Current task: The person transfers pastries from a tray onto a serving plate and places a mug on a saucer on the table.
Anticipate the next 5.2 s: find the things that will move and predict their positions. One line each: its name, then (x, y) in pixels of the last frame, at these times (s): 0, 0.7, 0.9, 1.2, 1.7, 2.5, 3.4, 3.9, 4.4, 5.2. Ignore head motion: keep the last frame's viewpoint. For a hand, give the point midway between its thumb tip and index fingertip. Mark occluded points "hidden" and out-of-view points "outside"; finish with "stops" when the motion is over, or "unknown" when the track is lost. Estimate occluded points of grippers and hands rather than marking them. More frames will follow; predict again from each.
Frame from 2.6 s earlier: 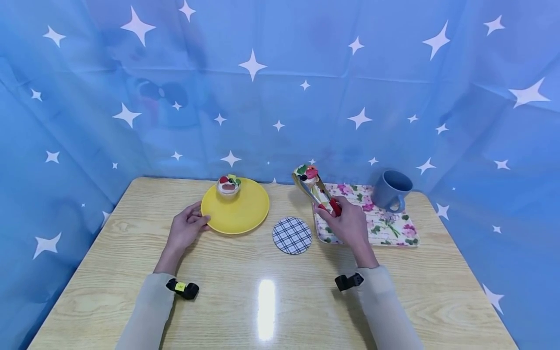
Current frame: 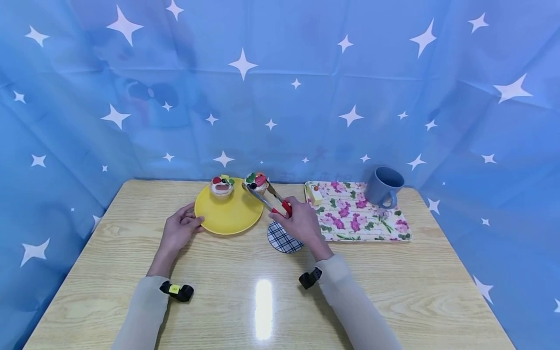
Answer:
red-handled metal tongs: (274, 200) (267, 202) (265, 204) (264, 205) (264, 206) (265, 206) (272, 206) (279, 206) (287, 205) (300, 204)
round fruit tart with green leaf and pink topping: (256, 183) (250, 187) (248, 189) stops
right hand: (283, 208) (278, 211) (276, 212) (274, 214) (275, 215) (277, 213) (283, 213) (288, 214) (295, 212) (308, 208)

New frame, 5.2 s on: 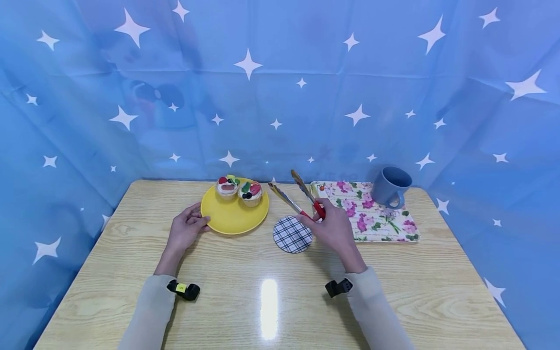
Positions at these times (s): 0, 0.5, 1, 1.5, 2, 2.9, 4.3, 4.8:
red-handled metal tongs: (305, 204) (315, 204) (323, 204) (329, 205) (335, 206) stops
right hand: (313, 208) (324, 209) (332, 208) (338, 208) (344, 210) (347, 215) stops

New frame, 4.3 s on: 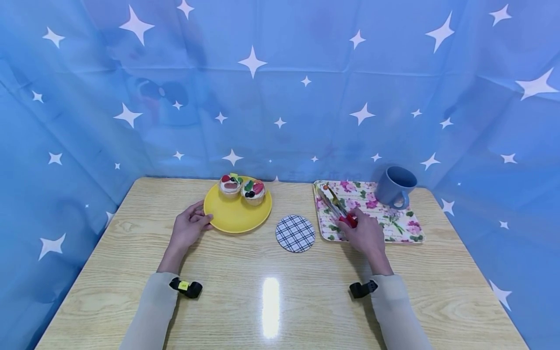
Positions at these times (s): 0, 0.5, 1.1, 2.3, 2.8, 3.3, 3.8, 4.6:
red-handled metal tongs: (339, 210) (338, 210) (333, 208) (322, 210) (314, 211) (306, 212) (297, 213) (283, 217)
small rectangular yellow-and-white cake slice: (328, 193) (327, 191) (320, 189) (305, 191) (296, 192) (287, 194) (277, 195) (262, 199)
right hand: (351, 218) (350, 217) (346, 216) (333, 219) (326, 219) (317, 221) (309, 223) (296, 224)

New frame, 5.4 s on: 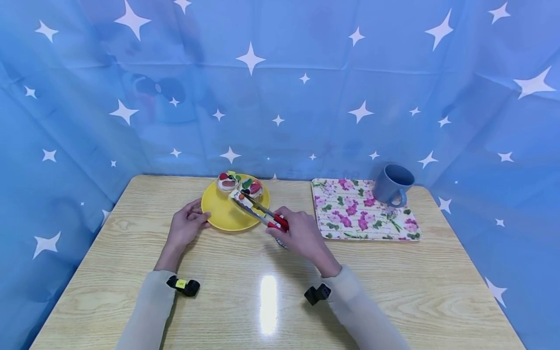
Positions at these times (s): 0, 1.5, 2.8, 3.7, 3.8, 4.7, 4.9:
red-handled metal tongs: (264, 216) (242, 213) (243, 215) (250, 218) (251, 217) (270, 218) (273, 218)
small rectangular yellow-and-white cake slice: (242, 200) (221, 203) stops
right hand: (277, 224) (254, 220) (253, 222) (262, 224) (263, 225) (280, 224) (284, 224)

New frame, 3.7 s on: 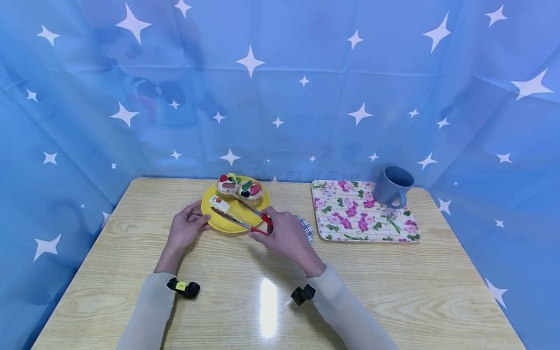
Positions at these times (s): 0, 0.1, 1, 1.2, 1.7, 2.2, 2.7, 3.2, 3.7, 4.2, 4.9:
red-handled metal tongs: (250, 220) (251, 219) (270, 219) (273, 219) (281, 218) (291, 216) (303, 215) (315, 213) (329, 214) (344, 217) (367, 225)
right hand: (262, 226) (264, 226) (281, 225) (284, 225) (292, 224) (299, 224) (311, 221) (323, 220) (337, 221) (352, 223) (375, 230)

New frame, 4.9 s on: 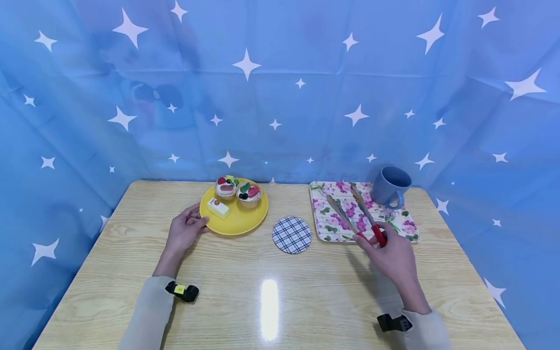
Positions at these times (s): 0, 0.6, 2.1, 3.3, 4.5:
red-handled metal tongs: (365, 226) (382, 232) (401, 252) (402, 258) (403, 259)
right hand: (373, 231) (390, 236) (410, 258) (414, 263) (415, 251)

